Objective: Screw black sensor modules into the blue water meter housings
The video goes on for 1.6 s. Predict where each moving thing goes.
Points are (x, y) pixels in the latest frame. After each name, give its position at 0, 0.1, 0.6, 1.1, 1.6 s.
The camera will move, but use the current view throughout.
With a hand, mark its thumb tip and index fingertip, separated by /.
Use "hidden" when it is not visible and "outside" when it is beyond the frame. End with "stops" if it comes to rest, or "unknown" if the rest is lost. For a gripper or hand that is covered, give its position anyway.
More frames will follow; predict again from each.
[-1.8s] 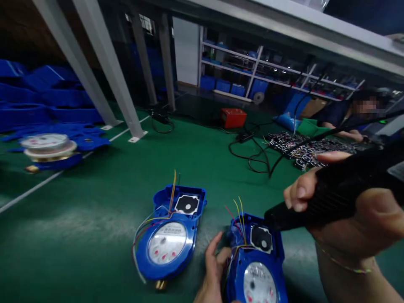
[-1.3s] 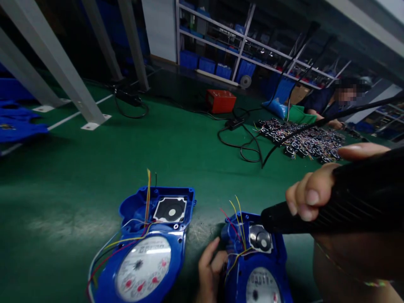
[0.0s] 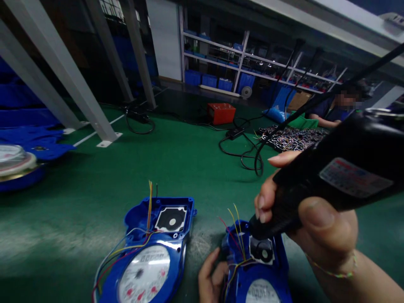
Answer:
black electric screwdriver: (328, 175) (334, 179) (345, 179) (333, 182) (304, 181)
right hand: (311, 207)/(280, 166) (317, 209)/(287, 169) (324, 200)/(293, 169) (311, 200)/(285, 165) (311, 195)/(281, 145)

